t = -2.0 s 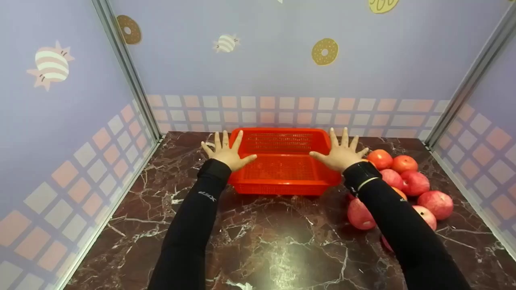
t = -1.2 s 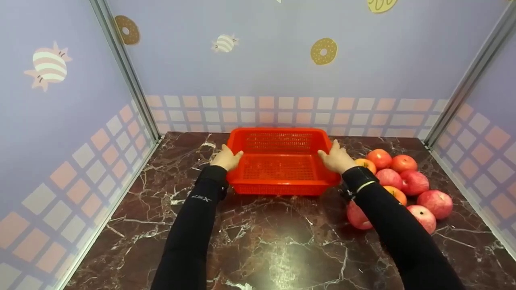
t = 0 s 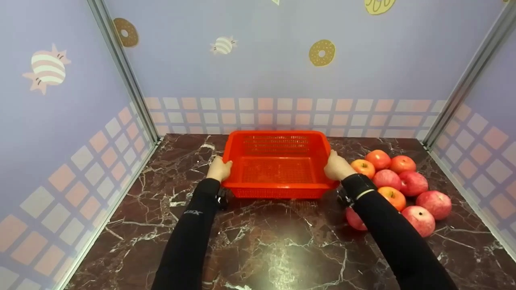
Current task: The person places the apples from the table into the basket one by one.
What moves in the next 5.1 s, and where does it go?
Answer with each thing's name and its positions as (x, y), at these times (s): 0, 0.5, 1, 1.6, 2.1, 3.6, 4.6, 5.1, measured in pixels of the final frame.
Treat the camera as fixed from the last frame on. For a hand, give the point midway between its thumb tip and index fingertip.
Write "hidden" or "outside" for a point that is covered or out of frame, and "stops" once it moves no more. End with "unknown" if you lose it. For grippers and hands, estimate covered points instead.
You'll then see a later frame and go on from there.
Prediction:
red plastic basket: (279, 166) (278, 171) (277, 176) (278, 183) stops
left hand: (225, 159) (227, 163) (224, 170) (222, 177) stops
right hand: (328, 154) (329, 159) (329, 164) (330, 173) (331, 175) (348, 183) (339, 210) (336, 212)

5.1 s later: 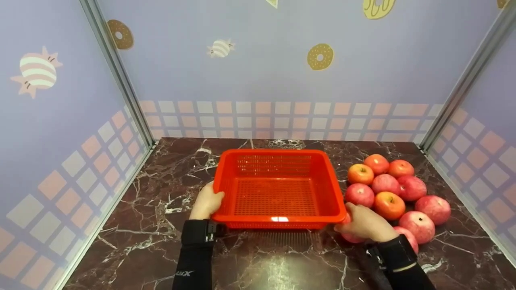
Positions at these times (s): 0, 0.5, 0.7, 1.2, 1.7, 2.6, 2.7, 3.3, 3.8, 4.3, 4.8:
pinkish-red apple: (353, 227) (357, 222) (360, 220) (364, 204) (358, 186) (309, 165) (301, 163) (269, 164) (252, 170) (246, 178) (246, 184)
right hand: (336, 218) (339, 213) (345, 211) (348, 195) (342, 177) (293, 158) (285, 157) (254, 159) (239, 164) (232, 175) (234, 180)

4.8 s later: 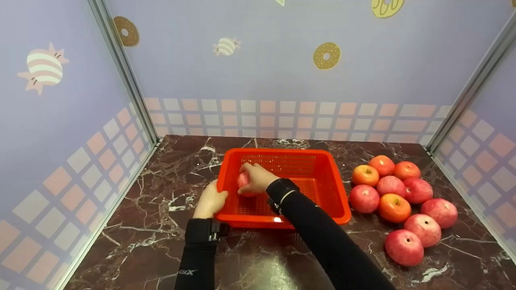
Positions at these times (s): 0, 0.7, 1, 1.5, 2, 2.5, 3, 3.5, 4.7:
right hand: (238, 179) (238, 175) (238, 174) (238, 173) (238, 172) (240, 172) (245, 169) (251, 166) (307, 149)

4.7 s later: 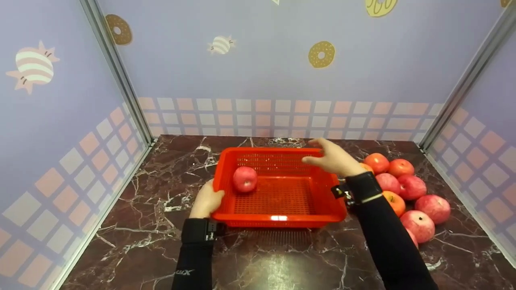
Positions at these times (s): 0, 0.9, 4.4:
right hand: (303, 148) (347, 166) (342, 182)

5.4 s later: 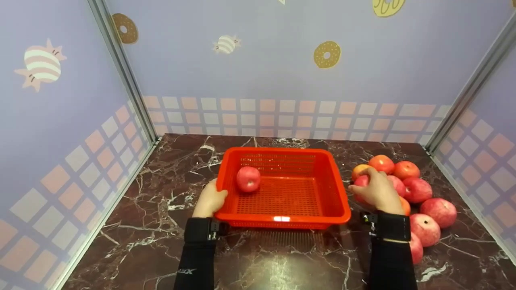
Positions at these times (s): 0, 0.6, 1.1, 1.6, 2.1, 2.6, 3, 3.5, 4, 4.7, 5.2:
pinkish-red apple: (367, 189) (369, 184) (358, 182) (329, 175) (290, 172) (259, 174) (250, 178) (246, 191) (244, 200) stops
right hand: (352, 177) (354, 172) (343, 171) (314, 167) (274, 166) (244, 172) (238, 177) (233, 195) (234, 202) stops

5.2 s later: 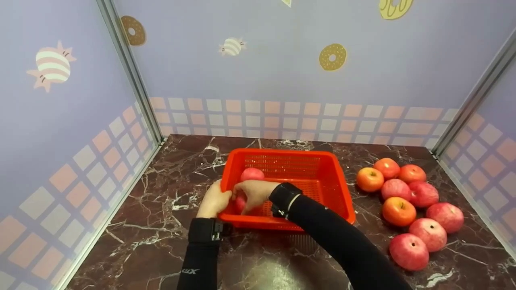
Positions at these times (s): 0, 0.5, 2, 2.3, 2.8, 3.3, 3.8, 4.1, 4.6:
right hand: (237, 205) (236, 203) (251, 186) (260, 179) (280, 169) (311, 165) (350, 176) (370, 188) (395, 217)

